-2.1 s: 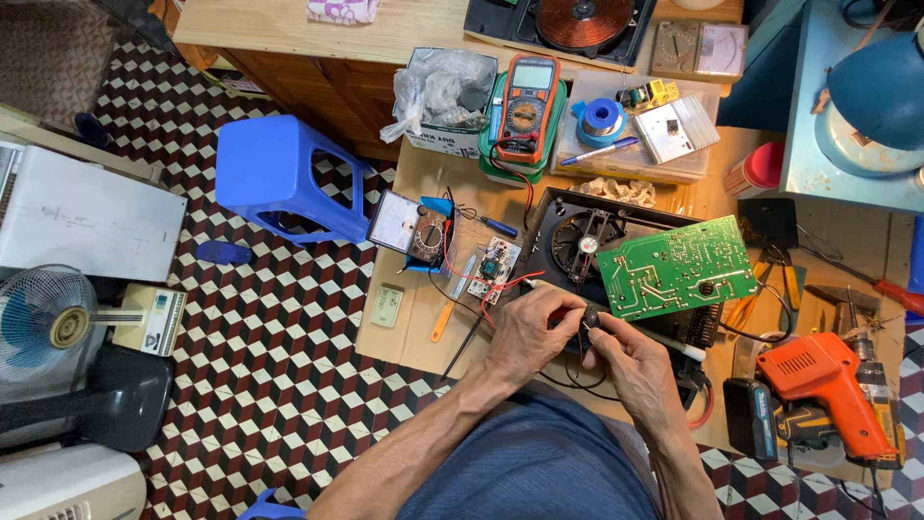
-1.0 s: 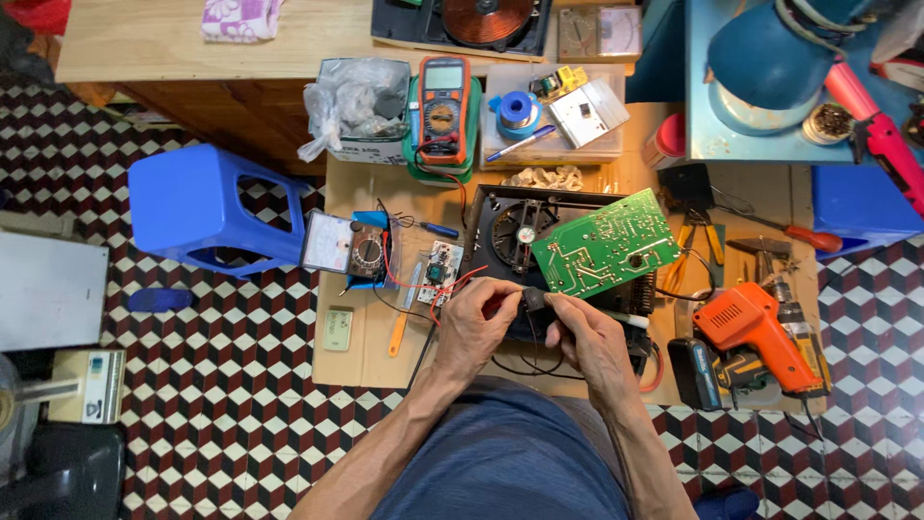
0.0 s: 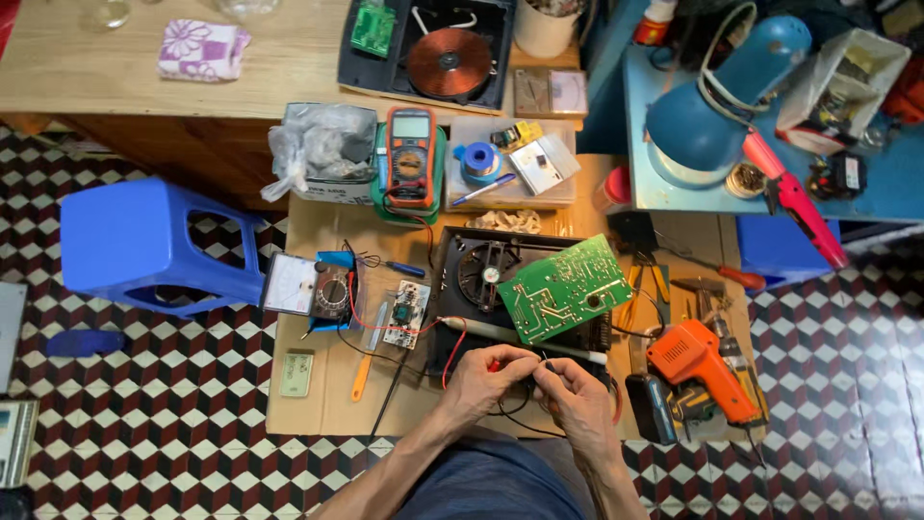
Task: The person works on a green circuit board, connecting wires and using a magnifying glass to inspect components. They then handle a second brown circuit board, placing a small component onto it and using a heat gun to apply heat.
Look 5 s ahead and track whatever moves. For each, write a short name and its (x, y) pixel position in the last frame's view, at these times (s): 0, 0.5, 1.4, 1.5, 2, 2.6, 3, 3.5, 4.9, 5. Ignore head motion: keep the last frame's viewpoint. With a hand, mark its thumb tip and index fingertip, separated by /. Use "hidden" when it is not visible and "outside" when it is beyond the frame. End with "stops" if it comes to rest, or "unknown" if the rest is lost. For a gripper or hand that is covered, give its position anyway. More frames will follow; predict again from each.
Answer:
small black electronic component: (533, 374) (491, 340) (602, 235) (605, 243) (589, 218) (615, 231) (621, 226) (629, 232) outside outside
red multimeter probe: (495, 365) (464, 389) (525, 308) (525, 317) (528, 310) hidden hidden hidden (505, 247) (505, 247)
black multimeter probe: (544, 364) (568, 373) hidden hidden hidden hidden hidden hidden hidden hidden
left hand: (529, 361)/(534, 358) (481, 332)/(490, 332) (602, 231)/(604, 227) (597, 243)/(601, 238) (582, 217)/(579, 213) (604, 227)/(608, 225) (609, 219)/(613, 213) (617, 233)/(628, 234) outside outside
right hand: (541, 370)/(534, 370) (555, 369)/(547, 375) (758, 279)/(766, 269) (781, 262)/(780, 258) (827, 257)/(822, 252) (642, 234)/(628, 228) (638, 222)/(628, 217) (633, 217)/(625, 209) outside outside

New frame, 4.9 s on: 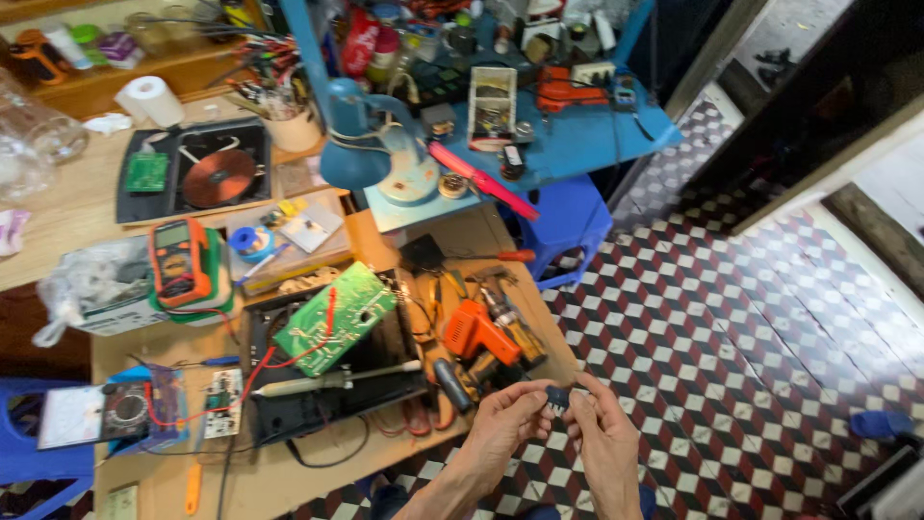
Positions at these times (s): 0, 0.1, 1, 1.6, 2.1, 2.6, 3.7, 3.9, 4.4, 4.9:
small black electronic component: (557, 397) (610, 413) (624, 281) hidden hidden hidden (471, 356) (436, 300) (373, 265) (346, 239)
black magnifying glass with stand: hidden hidden hidden hidden outside outside (499, 291) (464, 347) (486, 249) (473, 238)
left hand: (539, 391)/(554, 388) (596, 408)/(609, 404) (607, 278)/(614, 282) unknown
right hand: (577, 395)/(574, 378) (631, 419)/(624, 401) (649, 261)/(637, 258) outside outside outside (538, 317)/(539, 334) (512, 356)/(518, 368) (500, 299)/(483, 300) (478, 285)/(469, 290)

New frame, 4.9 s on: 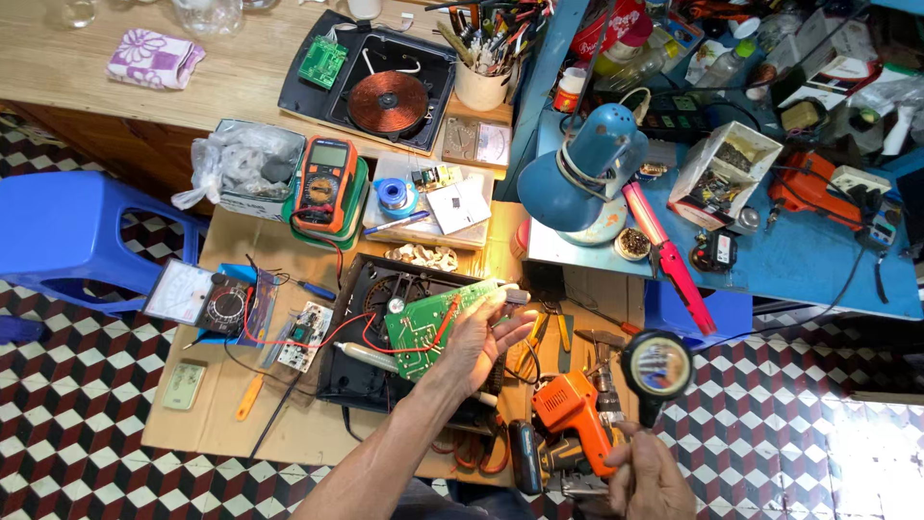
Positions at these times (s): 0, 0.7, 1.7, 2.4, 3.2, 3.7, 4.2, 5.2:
small black electronic component: (517, 296) (523, 278) (519, 282) (521, 285) (523, 279) stops
black magnifying glass with stand: (657, 365) (522, 282) (520, 282) (522, 285) (526, 288) (533, 287) stops
left hand: (497, 294)/(510, 291) (505, 267)/(514, 266) (501, 269)/(508, 267) (502, 276)/(512, 271) (504, 287)/(512, 282) (512, 302)/(521, 292) (510, 289)/(516, 286) (510, 299)/(520, 288)
right hand: (644, 439)/(622, 425) (523, 333)/(523, 325) (516, 330)/(516, 320) (515, 333)/(521, 320) (516, 338)/(521, 325) (520, 335)/(527, 320) stops

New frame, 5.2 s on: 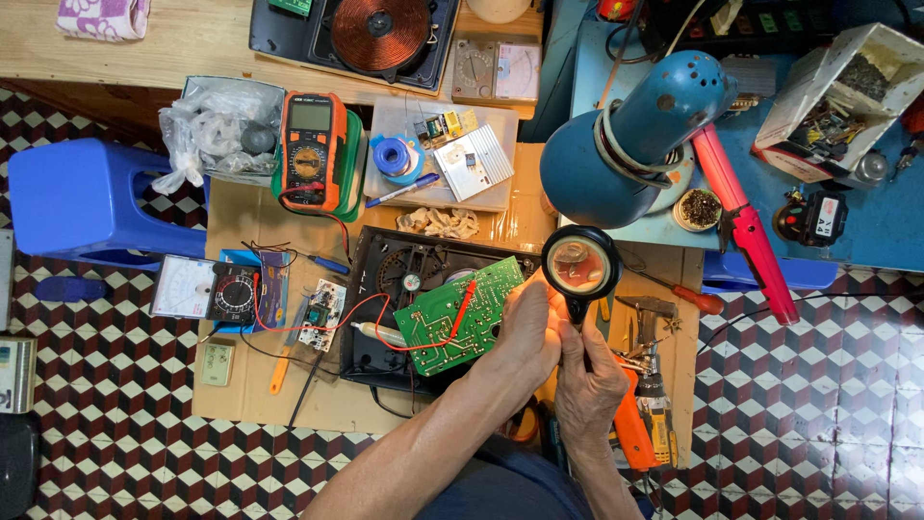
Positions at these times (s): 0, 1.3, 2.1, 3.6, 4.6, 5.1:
small black electronic component: (573, 256) (578, 254) (577, 255) (557, 327) (476, 380) (469, 355)
black magnifying glass with stand: (580, 263) (583, 263) (581, 263) outside outside outside
left hand: (552, 284)/(565, 270) (553, 282)/(566, 262) (551, 283)/(565, 266) (558, 348)/(538, 290) (465, 398)/(463, 375) (452, 367)/(461, 351)
right hand: (564, 332)/(571, 310) (565, 331)/(572, 310) (563, 332)/(573, 308) outside outside (554, 374)/(558, 342)

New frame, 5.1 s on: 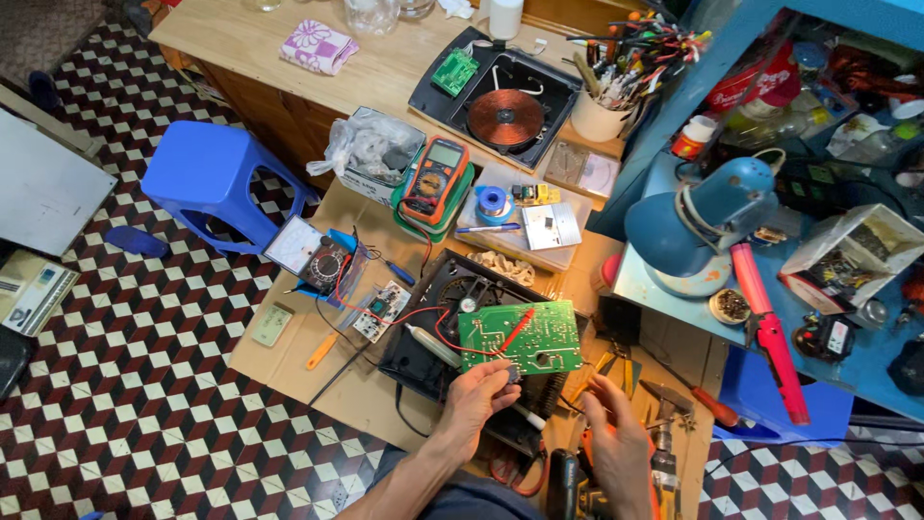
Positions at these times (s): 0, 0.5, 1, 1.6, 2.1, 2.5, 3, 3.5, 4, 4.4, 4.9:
small black electronic component: (513, 374) (461, 364) (410, 237) (444, 161) stops
red multimeter probe: (515, 331) (515, 331) (515, 331) (515, 331) (515, 331) (517, 336) (471, 311) (428, 374) (422, 373) (426, 376) (428, 379)
left hand: (502, 372)/(509, 365) (441, 354)/(457, 353) (397, 231)/(404, 228) (435, 143)/(439, 141) (441, 306)/(443, 308) (500, 362)/(491, 348) (460, 338)/(450, 340) (418, 347)/(414, 364) (405, 346)/(394, 363) (389, 352)/(391, 350) (402, 368)/(405, 351)
right hand: (592, 398)/(599, 376) (441, 371)/(456, 344) (443, 378)/(479, 341) (467, 406)/(515, 386) (443, 423)/(464, 404) (479, 456)/(497, 440) (511, 428)/(523, 407) (512, 433)/(518, 421) (509, 421)/(519, 407) (508, 422)/(516, 411) (503, 427)/(511, 418)

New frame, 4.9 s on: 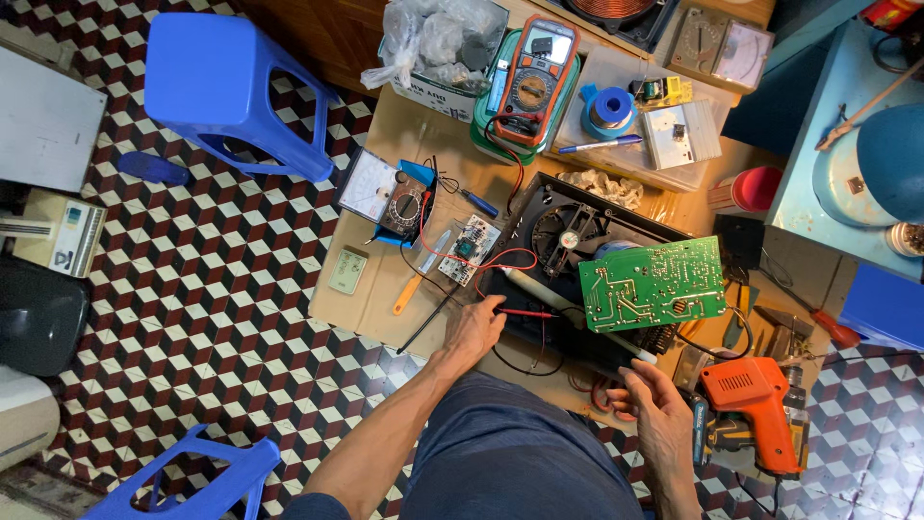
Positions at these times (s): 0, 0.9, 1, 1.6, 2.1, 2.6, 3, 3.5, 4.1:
large green and brown circuit board: (651, 285) (651, 285) (651, 285) (650, 287) (713, 385) (706, 386) (709, 390) (713, 299) (712, 271)
left hand: (507, 312)/(504, 291) (474, 277)/(442, 231) (476, 291)/(443, 241) (600, 283)/(593, 274) (650, 401)/(666, 391) (639, 412)/(658, 403) (649, 400)/(669, 363) (688, 266)/(695, 258) (727, 209)/(730, 208)
right hand: (633, 374)/(633, 359) (619, 377)/(619, 364) (619, 383)/(618, 369) (716, 304)/(709, 299) (745, 354)/(713, 321) (750, 360)/(716, 324) (758, 359)/(735, 330) (710, 335)/(687, 309) (782, 310)/(754, 294)

